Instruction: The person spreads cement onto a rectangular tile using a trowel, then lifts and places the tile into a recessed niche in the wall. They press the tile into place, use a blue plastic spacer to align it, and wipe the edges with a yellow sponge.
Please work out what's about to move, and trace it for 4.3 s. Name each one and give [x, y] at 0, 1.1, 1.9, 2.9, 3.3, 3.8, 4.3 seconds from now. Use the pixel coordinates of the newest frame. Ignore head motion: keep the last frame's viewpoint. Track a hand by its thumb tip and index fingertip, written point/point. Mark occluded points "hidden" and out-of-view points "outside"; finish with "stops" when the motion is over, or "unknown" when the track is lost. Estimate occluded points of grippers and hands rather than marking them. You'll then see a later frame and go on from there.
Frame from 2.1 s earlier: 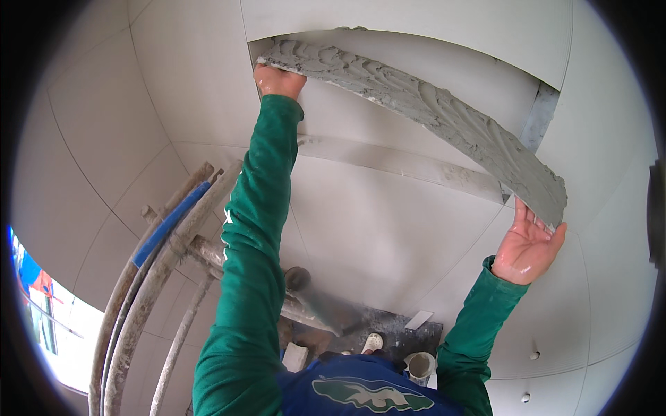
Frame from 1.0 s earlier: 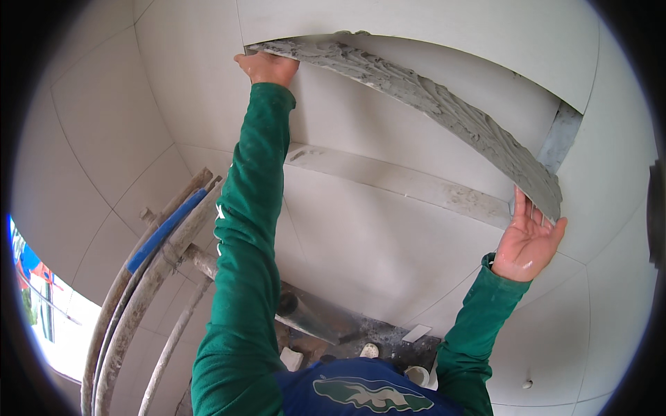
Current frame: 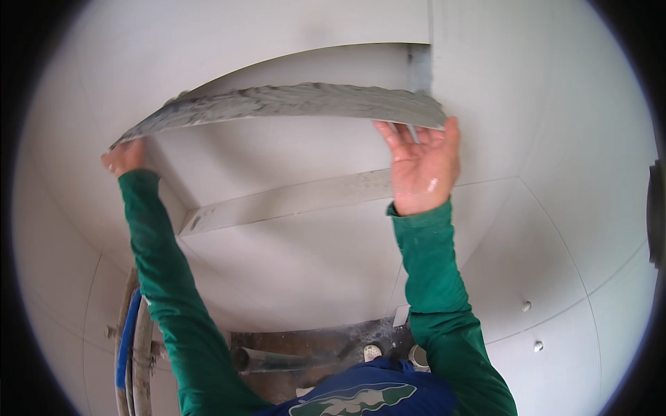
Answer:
long rectangular tile with cement: [281, 101] [290, 64] [270, 65] [252, 68] [236, 74] [226, 77] [252, 65]
left hand: [137, 131]/[125, 136] [145, 122]/[136, 136] [126, 128]/[124, 128] [122, 124]/[138, 114] [140, 115]/[157, 104] [144, 114]/[158, 106] [206, 77]/[221, 74]
right hand: [455, 120]/[423, 107] [434, 53]/[396, 50] [426, 46]/[395, 51] [390, 38]/[385, 39] [390, 34]/[390, 41] [392, 35]/[388, 41] [396, 43]/[392, 51]

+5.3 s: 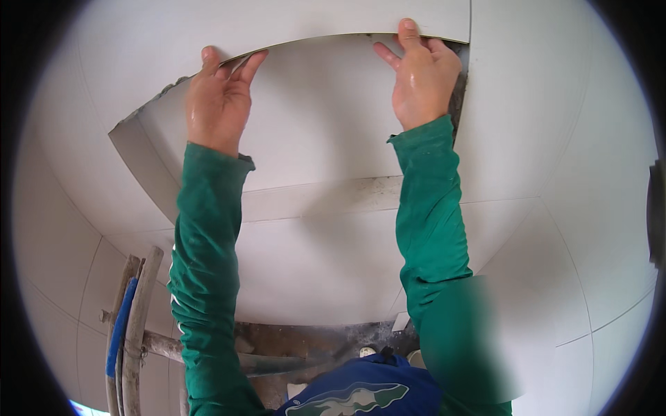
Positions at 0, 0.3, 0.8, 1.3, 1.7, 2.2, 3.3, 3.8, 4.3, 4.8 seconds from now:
long rectangular tile with cement: [291, 42] [285, 43] [258, 49] [257, 47] [255, 48] [265, 44] hidden hidden [338, 23] [281, 42]
small lump of grey cement: hidden hidden hidden hidden hidden [289, 76] hidden [293, 283] [252, 102] [248, 53]
left hand: [207, 50]/[224, 48] [231, 55]/[262, 58] [142, 118]/[138, 116] [165, 105]/[165, 103] [185, 86]/[186, 80] [285, 75]/[296, 68] [323, 259]/[327, 249] [293, 287]/[295, 284] [234, 107]/[265, 103] [227, 53]/[251, 55]
right hand: [404, 20]/[395, 35] [404, 20]/[398, 28] [413, 22]/[408, 27] [413, 21]/[409, 29] stops

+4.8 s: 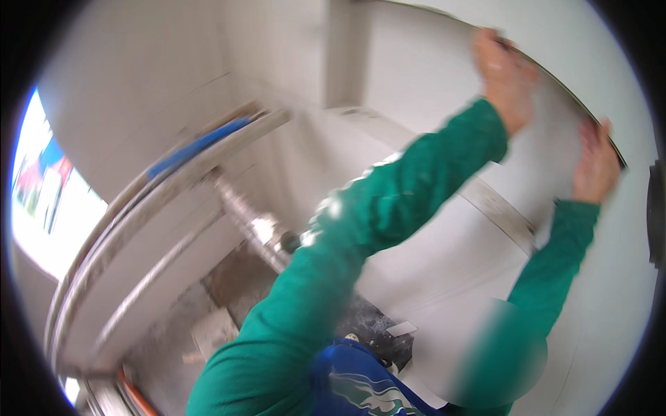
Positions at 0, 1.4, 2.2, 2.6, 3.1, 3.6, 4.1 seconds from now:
blue plastic pipe spacer: [198, 147] [385, 195] [561, 175] [566, 181] stops
small lump of grey cement: [503, 43] [504, 27] [498, 23] [496, 22] [495, 22] [495, 21] [494, 31]
left hand: [488, 29]/[503, 46] [505, 11]/[532, 41] [492, 22]/[506, 34] [489, 21]/[505, 34] [488, 20]/[502, 32] [488, 21]/[504, 34] [485, 26]/[502, 43]
right hand: [603, 125]/[594, 123] [388, 225]/[387, 220] [543, 171]/[543, 173] [560, 166]/[556, 175] [560, 168]/[557, 177] [559, 170]/[558, 176] [558, 166]/[562, 174]

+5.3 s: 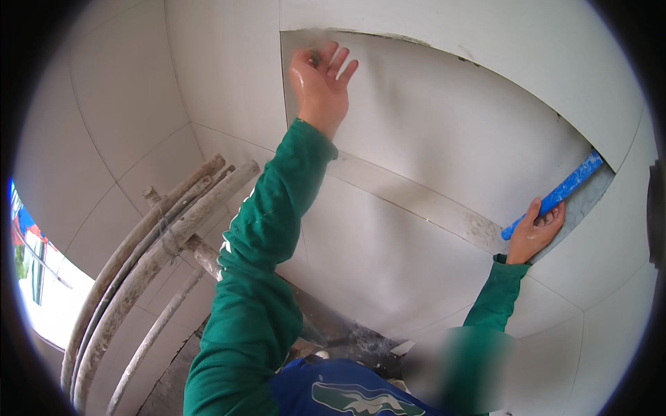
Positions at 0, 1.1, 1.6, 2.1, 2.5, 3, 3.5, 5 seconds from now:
small lump of grey cement: [313, 58] hidden [367, 280] [373, 336] hidden hidden hidden hidden
left hand: [314, 53]/[328, 57] [361, 272]/[360, 268] [365, 275]/[362, 273] [380, 336]/[375, 332] [424, 415]/[426, 413] outside outside [390, 394]/[387, 393]
right hand: [538, 200]/[559, 200] [372, 334]/[376, 325] [333, 364]/[340, 360] [338, 390]/[340, 388] outside/[422, 413] outside outside [390, 396]/[396, 391]

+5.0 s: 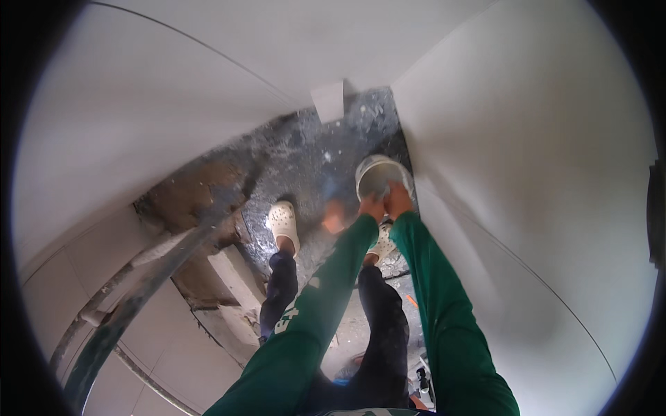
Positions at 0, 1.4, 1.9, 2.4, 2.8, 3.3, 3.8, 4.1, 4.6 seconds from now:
yellow sponge: hidden [380, 185] [373, 186] [354, 205] [304, 254] hidden hidden hidden hidden
left hand: [377, 196]/[373, 195] [379, 188]/[375, 181] [367, 185]/[378, 183] [346, 199]/[357, 200] [251, 213]/[300, 191] [53, 334]/[62, 253] unknown
right hand: [381, 196]/[385, 181] [376, 188]/[377, 182] [370, 177]/[372, 183] [365, 223]/[371, 220] [250, 308]/[248, 260] unknown

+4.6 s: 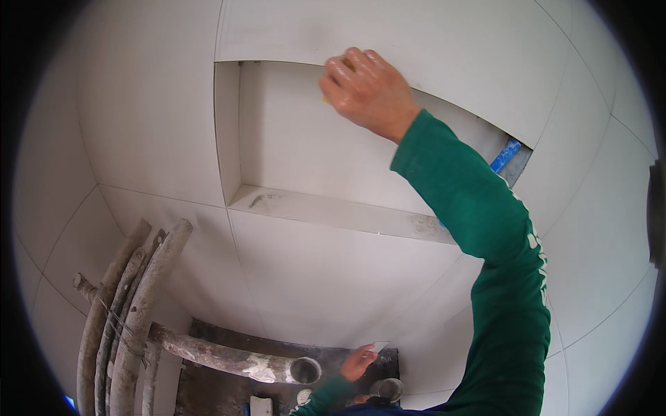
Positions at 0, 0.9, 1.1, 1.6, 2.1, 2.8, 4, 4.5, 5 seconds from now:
yellow sponge: [331, 94] [460, 123] [503, 168] [467, 128] [430, 241] [330, 116] [387, 87] [451, 107] [478, 124]
left hand: [375, 358]/[376, 348] [383, 369]/[383, 361] [381, 374]/[381, 365] [369, 376]/[371, 365] [387, 360]/[388, 351] [385, 365]/[385, 354] [387, 378]/[387, 364] [388, 390]/[391, 372] [378, 393]/[381, 377]
right hand: [348, 85]/[343, 82] [471, 130]/[471, 121] [499, 162]/[511, 154] [458, 119]/[466, 114] [452, 235]/[446, 219] [326, 128]/[321, 126] [392, 104]/[387, 96] [452, 122]/[447, 111] [479, 137]/[479, 128]

